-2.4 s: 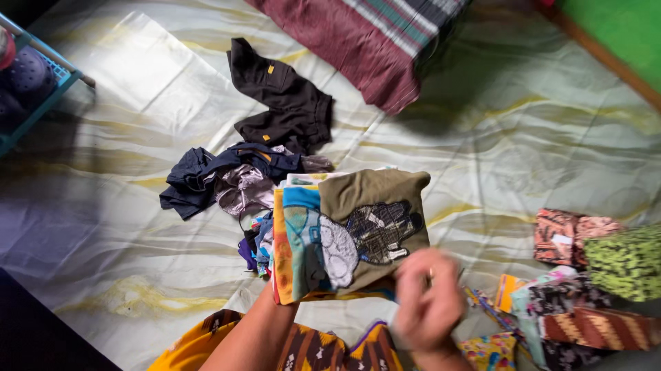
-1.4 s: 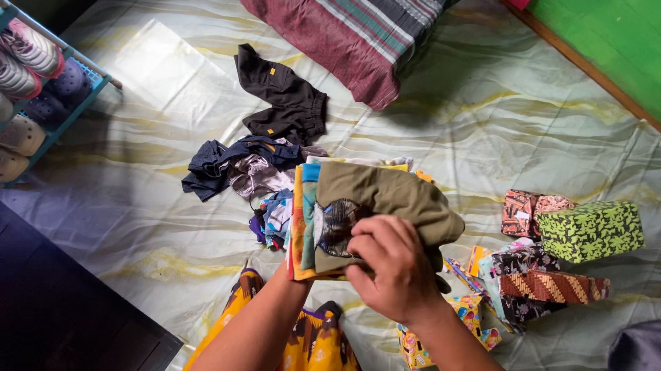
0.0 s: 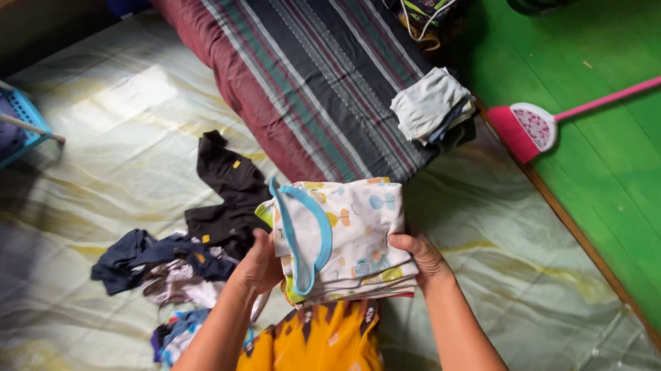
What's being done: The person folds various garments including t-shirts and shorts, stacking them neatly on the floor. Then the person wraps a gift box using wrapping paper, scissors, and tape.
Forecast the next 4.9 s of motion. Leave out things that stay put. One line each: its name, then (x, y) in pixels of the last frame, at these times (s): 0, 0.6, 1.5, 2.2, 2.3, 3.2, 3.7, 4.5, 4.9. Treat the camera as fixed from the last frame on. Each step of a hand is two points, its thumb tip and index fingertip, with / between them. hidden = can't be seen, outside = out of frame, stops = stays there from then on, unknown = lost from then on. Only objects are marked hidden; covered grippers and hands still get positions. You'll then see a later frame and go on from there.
stack of folded t-shirts: (339, 239) (326, 112) (333, 96) stops
stack of colourful folded shorts: (184, 335) (184, 335) (184, 335) (184, 335) (184, 335) (176, 286) (226, 205) (367, 120) (387, 115)
left hand: (255, 231)/(304, 218) (321, 138)/(309, 143) (225, 265)/(224, 266) (234, 280)/(232, 284) (221, 290)/(216, 301) (176, 295)/(168, 295) (192, 209)/(203, 184) (376, 112)/(361, 92) (291, 179)/(285, 181)
right hand: (392, 240)/(371, 215) (347, 119)/(357, 103) (278, 195)/(276, 194) (271, 200)/(272, 200) (261, 227)/(264, 230) (204, 286)/(211, 245) (252, 236)/(255, 191) (387, 129)/(393, 140) (337, 136)/(337, 134)

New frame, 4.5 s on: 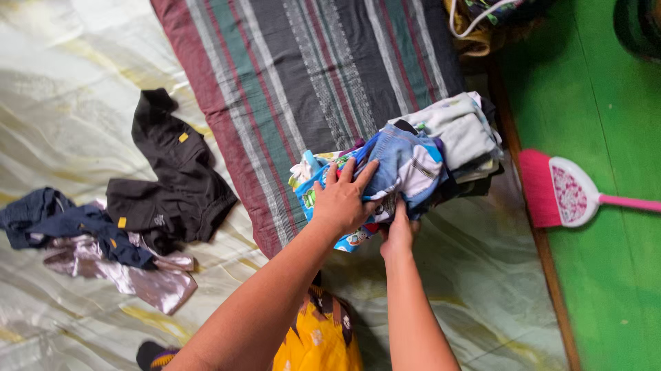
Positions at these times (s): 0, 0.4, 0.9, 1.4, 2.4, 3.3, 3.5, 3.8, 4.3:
stack of colourful folded shorts: (377, 180) (344, 320) stops
black trousers with yellow tags: (174, 180) (174, 180) (174, 180) (103, 164) (146, 154) (34, 214) (36, 213) (140, 167) outside
navy garment with orange stripe: (103, 232) (103, 232) (103, 232) (51, 226) (176, 188) (154, 122) (147, 103) (165, 157) (62, 172)
pale pink satin garment: (129, 270) (129, 270) (129, 270) (129, 270) (128, 237) (102, 165) (80, 161) (127, 188) (19, 236)
navy shorts with cartoon patch: (31, 216) (31, 216) (31, 216) (31, 216) (31, 216) (31, 216) (19, 248) (64, 249) (47, 260)
small charcoal garment: hidden hidden hidden (16, 235) (16, 235) (16, 235) (16, 235) (16, 235) (64, 273)
left hand: (381, 205)/(375, 160) (237, 233)/(232, 228) (72, 243)/(63, 261) (46, 220)/(44, 223) (125, 249)/(132, 243) (65, 249)/(18, 237) (54, 252)/(15, 235) (127, 247)/(114, 250) (79, 269)/(92, 252)
right hand: (402, 199)/(406, 206) (313, 211)/(314, 207) (209, 205)/(243, 189) (148, 147)/(151, 132) (183, 211)/(181, 199) (161, 167)/(159, 148) (164, 154)/(151, 133) (185, 206)/(178, 197) (121, 233)/(125, 215)

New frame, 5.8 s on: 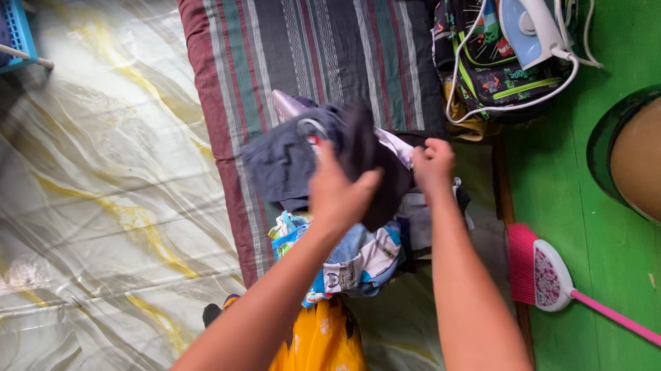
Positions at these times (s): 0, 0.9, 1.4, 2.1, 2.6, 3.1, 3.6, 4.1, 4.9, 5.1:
black trousers with yellow tags: (418, 144) (440, 165) (440, 165) (440, 165) hidden hidden hidden hidden hidden hidden
pale pink satin garment: (341, 124) (333, 138) (333, 138) (333, 138) (333, 138) (333, 138) hidden hidden hidden hidden
navy shorts with cartoon patch: (294, 160) (347, 169) (360, 188) (387, 163) (415, 157) (415, 157) hidden hidden hidden hidden
small charcoal garment: (374, 170) (459, 197) (459, 197) (459, 197) (459, 197) (459, 197) hidden hidden hidden hidden
left hand: (375, 171)/(324, 139) (342, 191)/(338, 181) (334, 161)/(362, 172) (307, 188)/(309, 181) (256, 230)/(266, 225) (183, 324)/(193, 316) outside outside outside outside
right hand: (408, 151)/(427, 136) (397, 173)/(427, 165) (381, 213)/(387, 201) (360, 194)/(377, 172) (320, 295)/(323, 293) outside outside outside outside outside

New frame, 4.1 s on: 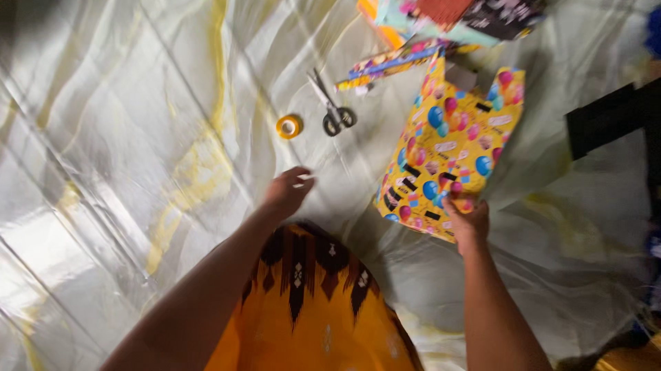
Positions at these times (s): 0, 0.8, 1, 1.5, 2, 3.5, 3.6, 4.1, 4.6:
box in yellow party wrapping paper: (449, 153) (456, 121) (428, 78) outside outside (38, 193) (42, 173) (11, 210) outside
left hand: (314, 182)/(308, 173) (357, 173)/(360, 120) (270, 110)/(270, 91) (188, 269)/(189, 239) (248, 277)/(243, 272) outside outside (98, 219)/(36, 196) (25, 191)/outside
right hand: (444, 200)/(474, 199) (428, 169)/(430, 148) (404, 150)/(414, 118) outside outside (122, 128)/(116, 108) (131, 110)/(127, 85) outside outside

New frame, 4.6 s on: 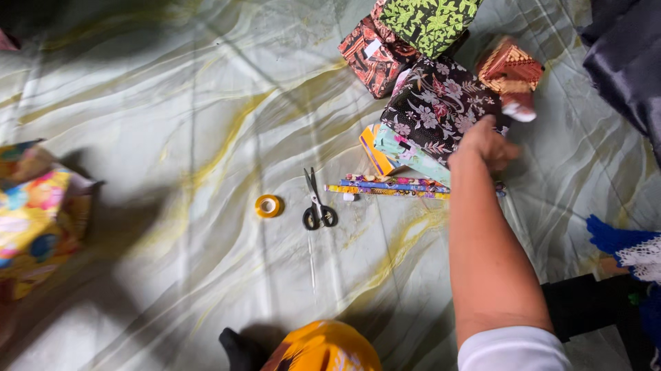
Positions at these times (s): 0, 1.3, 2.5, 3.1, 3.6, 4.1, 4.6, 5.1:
box in yellow party wrapping paper: (36, 222) hidden outside stops
box in brown batik wrapping paper: (510, 72) (485, 111) (556, 47) (27, 291) (21, 299) (68, 312) (86, 327) (132, 326)
left hand: (62, 284)/(37, 252) (350, 182)/(354, 171) (381, 272)/(324, 109) outside outside (34, 343)/(22, 278) (6, 353)/(7, 290) (67, 321)/(52, 283)
right hand: (490, 119)/(508, 147) (512, 163)/(500, 170) outside outside (171, 284)/(159, 244) (119, 337)/(94, 241) (116, 339)/(110, 259) (130, 334)/(132, 266)

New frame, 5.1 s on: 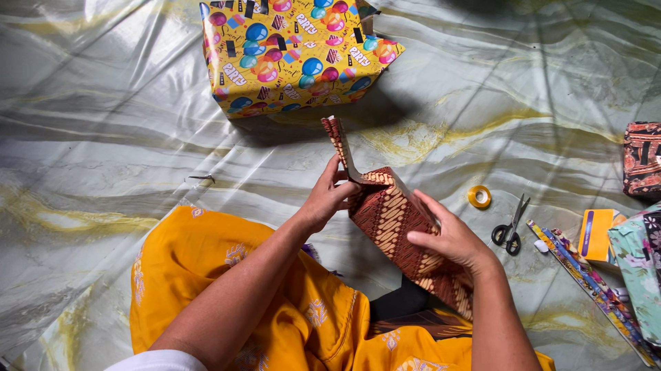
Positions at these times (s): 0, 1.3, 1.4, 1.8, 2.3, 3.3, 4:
box in brown batik wrapping paper: (403, 229) (389, 203) (390, 202) (392, 199) (393, 199) (386, 179) (395, 220)
left hand: (358, 187)/(347, 149) (369, 185)/(369, 186) (372, 190)/(372, 188) (376, 201)/(378, 189) (377, 204)/(380, 191) (344, 171)/(360, 181) (365, 191)/(350, 170)
right hand: (407, 235)/(417, 187) (390, 178)/(396, 171) (393, 174)/(399, 165) (401, 163)/(404, 160) (401, 162)/(400, 157) (394, 207)/(419, 164) (405, 219)/(401, 189)

